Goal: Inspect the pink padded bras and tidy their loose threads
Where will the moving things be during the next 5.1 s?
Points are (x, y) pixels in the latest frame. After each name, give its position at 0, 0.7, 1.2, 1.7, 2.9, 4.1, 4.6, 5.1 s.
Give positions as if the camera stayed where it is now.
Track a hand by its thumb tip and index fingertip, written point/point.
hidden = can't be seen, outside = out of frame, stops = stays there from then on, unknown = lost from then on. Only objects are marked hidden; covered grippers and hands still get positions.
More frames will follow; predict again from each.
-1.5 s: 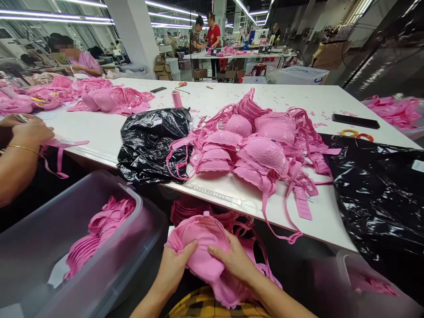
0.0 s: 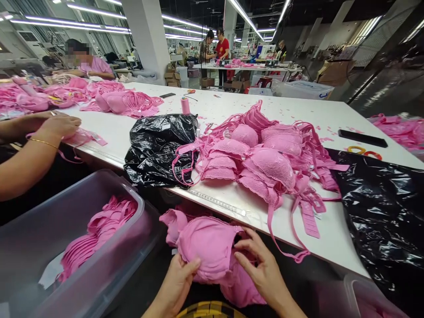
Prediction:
pink padded lace bra: (202, 249) (193, 250) (192, 246) (192, 251) (200, 253) (203, 256) (199, 261) (200, 265)
left hand: (202, 257)/(199, 234) (205, 266)/(199, 253) (203, 257)/(197, 237) (206, 266)/(203, 247) (193, 250)/(194, 240) unknown
right hand: (235, 253)/(233, 249) (223, 244)/(225, 251) (218, 247)/(219, 242) (218, 246)/(217, 244) (214, 257)/(218, 253) (227, 233)/(219, 235) (218, 248)/(215, 236) (221, 250)/(216, 237)

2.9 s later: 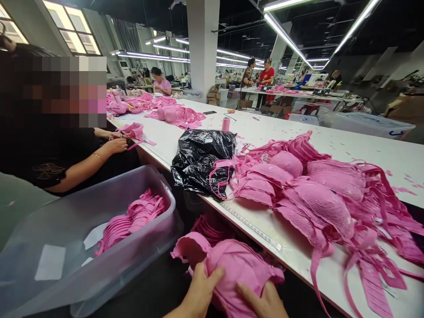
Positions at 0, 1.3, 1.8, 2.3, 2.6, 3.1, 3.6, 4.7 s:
pink padded lace bra: (225, 269) (227, 274) (226, 276) (227, 281) (228, 290) (224, 283) stops
right hand: (241, 280)/(243, 277) (258, 260)/(246, 259) (249, 272)/(243, 257) (254, 275)/(246, 259) (250, 287)/(242, 267) (251, 303)/(243, 288) (238, 283)/(233, 287) (238, 272)/(237, 281)

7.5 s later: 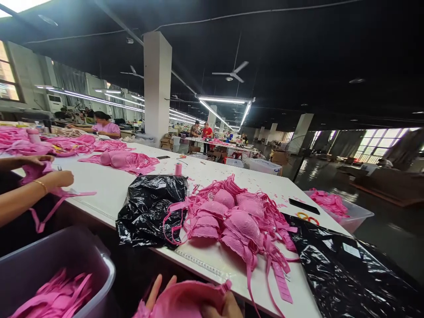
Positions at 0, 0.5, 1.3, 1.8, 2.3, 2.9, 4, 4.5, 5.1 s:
pink padded lace bra: hidden hidden (248, 175) (234, 210) stops

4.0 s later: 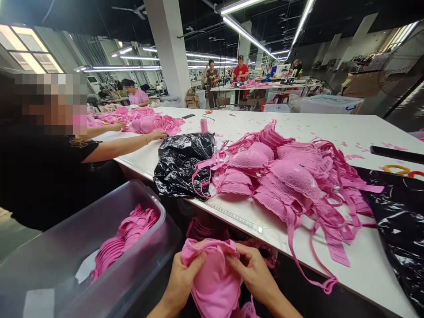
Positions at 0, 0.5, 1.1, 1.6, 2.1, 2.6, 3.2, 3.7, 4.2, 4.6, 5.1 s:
pink padded lace bra: (215, 281) (222, 267) (223, 273) (226, 277) (225, 263) (222, 265) (226, 263) (226, 260) (227, 254) (227, 249) (226, 262)
left hand: (207, 253)/(212, 243) (217, 236)/(222, 233) (226, 236)/(238, 243) (232, 248)/(240, 251) (222, 229)/(226, 233) (214, 236)/(217, 226) (223, 253)/(219, 243) (219, 247)/(215, 229) (225, 253)/(229, 241) (216, 243)/(225, 242) (223, 250)/(228, 239)
right hand: (224, 253)/(217, 256) (234, 241)/(235, 243) (235, 247)/(225, 248) (238, 243)/(234, 250) (251, 240)/(252, 235) (235, 261)/(235, 272) (234, 262)/(227, 260) (240, 260)/(237, 246) (240, 264)/(235, 269) (237, 267)/(232, 273) (240, 250)/(234, 242)

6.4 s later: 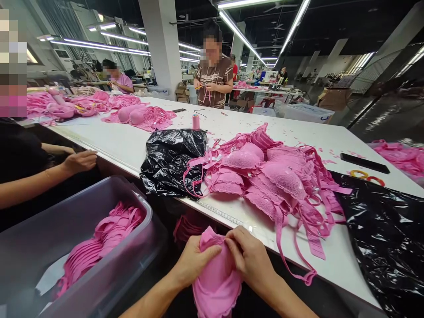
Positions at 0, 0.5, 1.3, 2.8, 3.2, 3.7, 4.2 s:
pink padded lace bra: (216, 276) (202, 259) (187, 255) (198, 254) (196, 255) (201, 258) (206, 258)
left hand: (223, 246)/(225, 246) (193, 226)/(197, 221) (175, 239)/(187, 237) (196, 258)/(196, 247) (190, 246)/(192, 238) (192, 250)/(196, 244) (192, 251)/(198, 254)
right hand: (229, 237)/(226, 243) (206, 262)/(218, 278) (213, 257)/(216, 267) (213, 263)/(219, 272) (214, 262)/(215, 262) (220, 259)/(218, 259) (224, 261)/(222, 262)

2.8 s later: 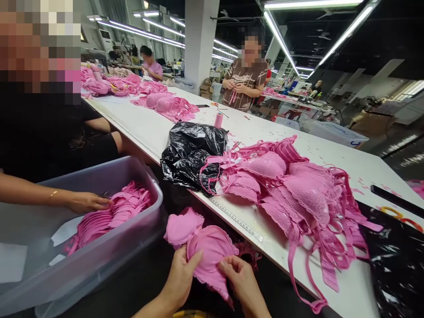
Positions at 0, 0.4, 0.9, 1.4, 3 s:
pink padded lace bra: (204, 247) (202, 247) (207, 251) (211, 253) (266, 206)
left hand: (204, 250)/(204, 240) (199, 237)/(200, 230) (201, 241)/(204, 237) (201, 242)/(205, 247) (207, 171)/(214, 164)
right hand: (218, 260)/(220, 269) (219, 259)/(218, 259) (224, 258)/(221, 257) (229, 261)/(226, 261) (357, 242)/(325, 216)

